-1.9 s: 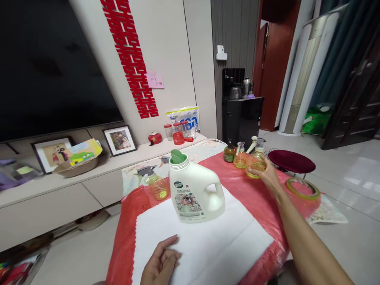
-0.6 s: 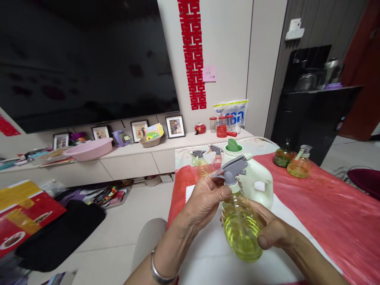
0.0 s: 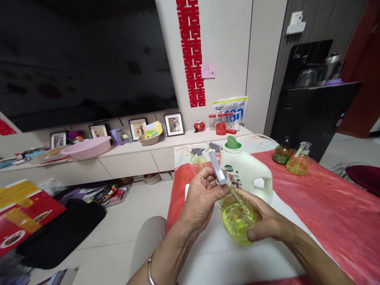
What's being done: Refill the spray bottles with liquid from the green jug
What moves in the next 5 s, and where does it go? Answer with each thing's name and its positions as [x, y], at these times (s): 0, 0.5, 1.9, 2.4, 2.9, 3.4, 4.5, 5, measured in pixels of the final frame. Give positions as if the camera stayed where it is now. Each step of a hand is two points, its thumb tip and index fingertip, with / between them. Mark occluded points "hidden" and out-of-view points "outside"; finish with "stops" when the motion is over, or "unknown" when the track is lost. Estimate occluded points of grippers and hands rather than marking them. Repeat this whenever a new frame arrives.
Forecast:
ribbed yellow spray bottle: [237, 217] [246, 215] [281, 149] [266, 141] [260, 139] [259, 138] [259, 135] [259, 133]
gray and white spray head: [218, 171] [171, 148] [197, 180] stops
left hand: [235, 185]/[224, 172] [178, 151]/[178, 148] [203, 186]/[203, 184] stops
right hand: [252, 240]/[222, 191] [263, 236]/[233, 191] [275, 162]/[279, 132] [266, 153]/[263, 127] [262, 149]/[257, 128] [263, 147]/[255, 126] [263, 144]/[254, 121] [265, 142]/[255, 119]

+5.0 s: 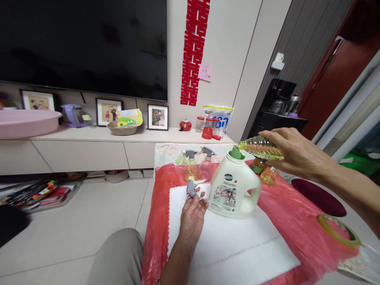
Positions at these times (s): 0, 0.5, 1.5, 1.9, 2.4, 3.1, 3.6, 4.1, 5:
ribbed yellow spray bottle: [261, 148] [263, 147] [265, 144] [264, 144] [264, 144] [263, 143] [261, 142] [259, 141] [256, 140]
right hand: [266, 157]/[260, 135] [267, 155]/[261, 133] [270, 152]/[263, 131] [273, 151]/[263, 129] [273, 150]/[262, 129] [273, 148]/[261, 129] [273, 145]/[260, 128] stops

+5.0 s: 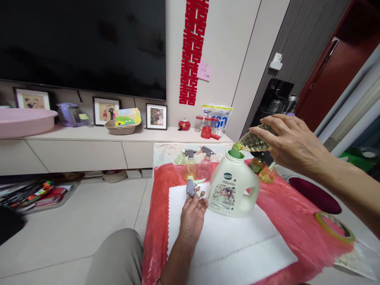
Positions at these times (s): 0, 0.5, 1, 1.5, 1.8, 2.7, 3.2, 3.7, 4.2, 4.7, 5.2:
ribbed yellow spray bottle: [255, 139] [270, 157] [260, 229] [256, 230] [239, 221] [227, 211] [229, 210] [230, 213] [230, 214] [228, 216] [227, 217]
gray and white spray head: [191, 187] [191, 187] [190, 187] [194, 187] [199, 190] [193, 189] [190, 189] [193, 189] stops
left hand: [199, 194]/[198, 191] [198, 194]/[197, 190] [197, 194]/[195, 189] [203, 196]/[201, 191] [210, 201]/[207, 194] [203, 199]/[200, 192] [199, 198]/[197, 191] [203, 199]/[200, 193] stops
right hand: [271, 142]/[253, 130] [265, 168]/[270, 141] [261, 243]/[259, 210] [258, 242]/[257, 210] [240, 233]/[241, 203] [229, 221]/[230, 192] [237, 223]/[243, 190] [243, 222]/[246, 193] [248, 218]/[242, 200] [247, 221]/[241, 203] [245, 220]/[241, 208]

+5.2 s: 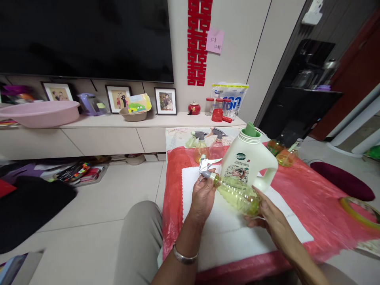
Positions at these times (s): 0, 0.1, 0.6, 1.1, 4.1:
ribbed yellow spray bottle: [238, 196] [240, 196] [238, 195] [241, 204] hidden
right hand: [258, 200]/[254, 189] [252, 208]/[258, 185] [253, 205]/[254, 188] [261, 200]/[239, 202] [277, 157]/[273, 157]

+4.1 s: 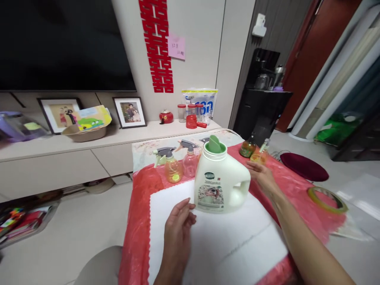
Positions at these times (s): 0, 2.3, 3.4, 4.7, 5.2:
round smooth yellow spray bottle: [258, 158] [291, 175] outside [286, 208] [287, 178]
gray and mint spray head: [265, 145] [326, 142] [257, 261] [162, 196] [175, 199]
left hand: [190, 205]/[188, 201] [220, 277]/[228, 265] outside/[254, 241] [168, 198]/[164, 193] [182, 205]/[179, 195]
right hand: [252, 161]/[248, 161] [290, 179]/[283, 158] outside/[208, 226] [309, 228]/[268, 171] [276, 193]/[277, 152]

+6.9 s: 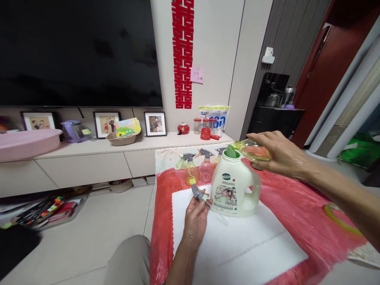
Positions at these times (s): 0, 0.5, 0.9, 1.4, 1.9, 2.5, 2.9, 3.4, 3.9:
right hand: [251, 160]/[247, 136] [252, 159]/[245, 136] [251, 158]/[243, 136] [252, 156]/[243, 136] [255, 155]/[243, 135] [255, 155]/[242, 135] [256, 154]/[243, 133] stops

